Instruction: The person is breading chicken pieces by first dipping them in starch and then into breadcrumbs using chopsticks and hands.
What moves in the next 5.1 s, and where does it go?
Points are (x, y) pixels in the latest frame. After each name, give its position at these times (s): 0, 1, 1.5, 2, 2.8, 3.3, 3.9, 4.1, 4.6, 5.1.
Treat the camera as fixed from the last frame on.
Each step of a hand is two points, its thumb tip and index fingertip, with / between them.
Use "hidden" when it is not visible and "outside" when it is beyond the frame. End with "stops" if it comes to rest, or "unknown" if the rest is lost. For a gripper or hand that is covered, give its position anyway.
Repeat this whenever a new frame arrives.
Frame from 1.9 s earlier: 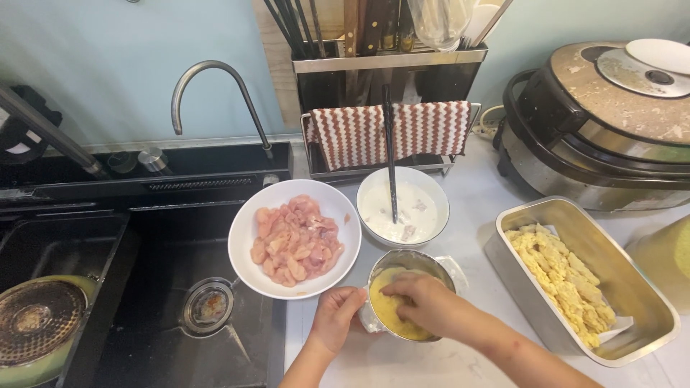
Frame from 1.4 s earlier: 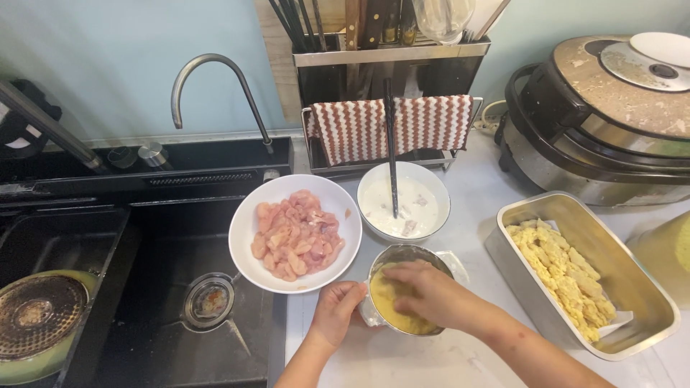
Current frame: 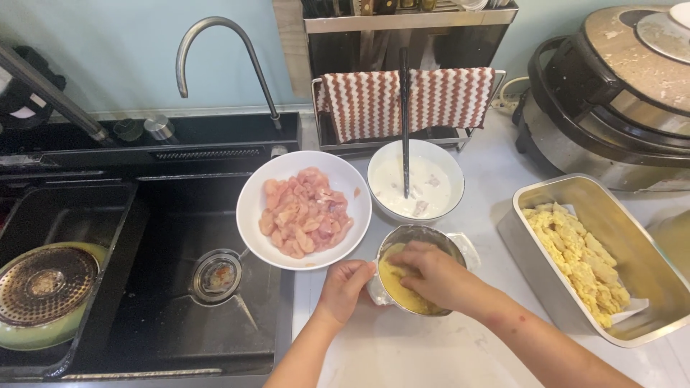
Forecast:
pair of black chopsticks: (405, 124) (405, 124) (405, 124) (405, 124) (492, 118) (494, 166) (514, 158) (524, 160) (519, 168) (504, 162)
long breaded chicken strip: (397, 272) (416, 262) (522, 222) hidden hidden hidden hidden hidden hidden hidden
right hand: (405, 284)/(390, 258) (417, 257)/(400, 249) (533, 194)/(500, 190) (611, 174)/(580, 185) (457, 113)/(456, 143) (459, 166)/(462, 180) (525, 129)/(501, 155) (503, 148)/(490, 157) (478, 173)/(481, 178) (481, 148)/(471, 173)

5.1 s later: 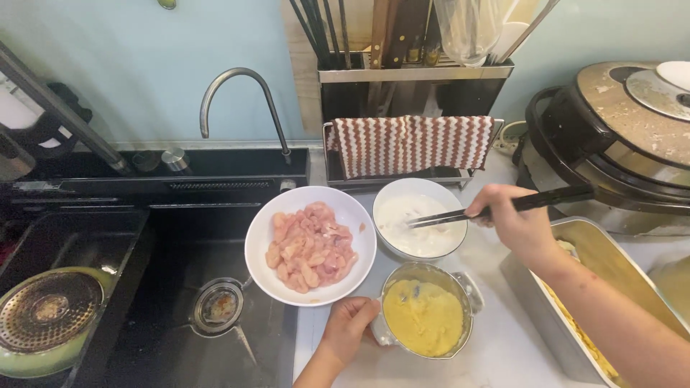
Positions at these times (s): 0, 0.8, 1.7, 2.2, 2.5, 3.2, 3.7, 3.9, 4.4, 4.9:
pair of black chopsticks: (501, 207) (526, 197) (532, 203) (552, 193) (586, 187) (610, 185) (608, 189) (621, 189) (587, 264) (526, 180)
small starch-coated chicken piece: (403, 228) (414, 203) (416, 210) (425, 197) (453, 193) (458, 190) (459, 197) (463, 194) (439, 287) (414, 302)
right hand: (479, 194)/(471, 216) (543, 166)/(507, 193) (560, 175)/(525, 197) (588, 165)/(548, 188) (615, 154)/(571, 183) (641, 148)/(589, 181) (637, 152)/(587, 187) (657, 152)/(605, 185) (601, 221)/(568, 262) (528, 141)/(493, 188)

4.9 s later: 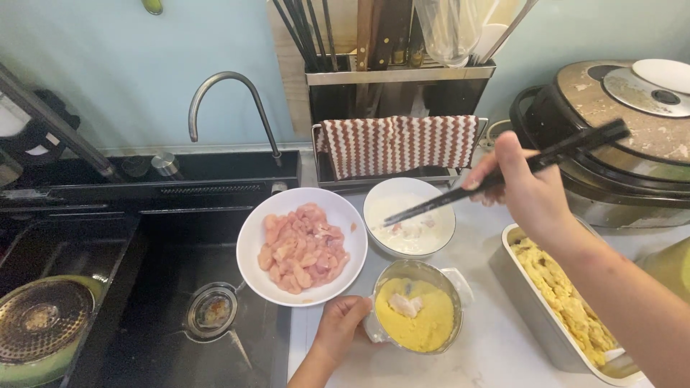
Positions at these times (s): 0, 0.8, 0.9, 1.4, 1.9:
pair of black chopsticks: (507, 175) (397, 165) stops
right hand: (508, 137)/(477, 184) (412, 321)/(402, 314) (409, 330)/(400, 328) (405, 327)/(388, 290) (402, 326)/(391, 281)

